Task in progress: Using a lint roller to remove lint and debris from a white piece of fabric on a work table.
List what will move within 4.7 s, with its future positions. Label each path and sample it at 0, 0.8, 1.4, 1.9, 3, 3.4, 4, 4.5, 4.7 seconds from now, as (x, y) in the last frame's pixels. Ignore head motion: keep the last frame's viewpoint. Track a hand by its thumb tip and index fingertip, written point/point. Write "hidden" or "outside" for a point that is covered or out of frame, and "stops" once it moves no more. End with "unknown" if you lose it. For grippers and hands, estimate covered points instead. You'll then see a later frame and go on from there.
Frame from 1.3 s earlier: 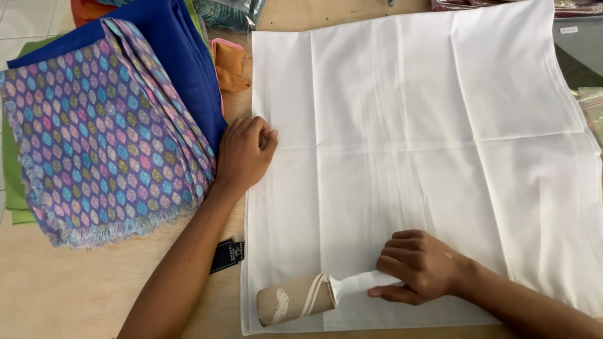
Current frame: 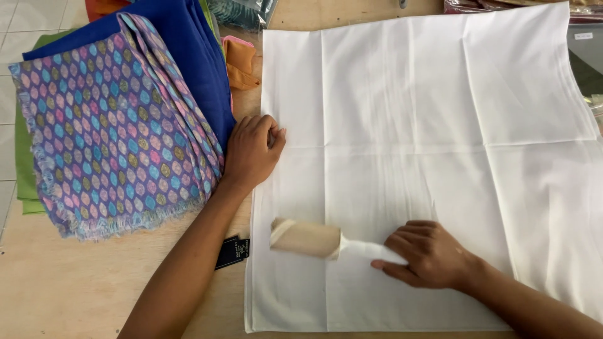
lint roller with white handle: (334, 243) (333, 271) (339, 235) (338, 234) (341, 259) (336, 286) (347, 245) (347, 242) (339, 284)
right hand: (372, 265)/(397, 258) (377, 277)/(395, 261) (379, 258)/(401, 249) (375, 251)/(390, 242) (369, 271)/(374, 253) (367, 287)/(373, 269) (375, 258)/(383, 244) (373, 259)/(383, 245) (370, 287)/(378, 268)

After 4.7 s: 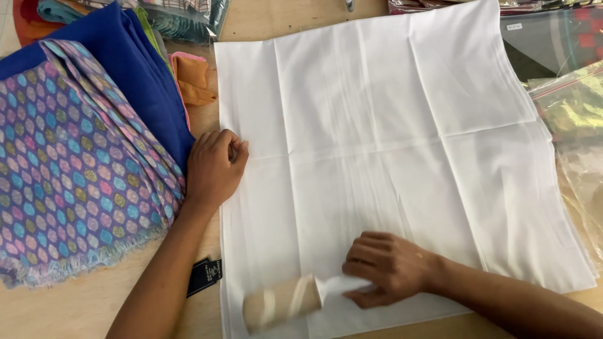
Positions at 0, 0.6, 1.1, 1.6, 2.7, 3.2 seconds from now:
lint roller with white handle: (313, 293) (314, 296) (317, 278) (318, 253) (341, 280) (413, 255)
right hand: (343, 291)/(349, 271) (343, 291)/(350, 271) (347, 276)/(351, 256) (345, 261)/(351, 245) (363, 304)/(373, 290) (445, 278)/(443, 256)

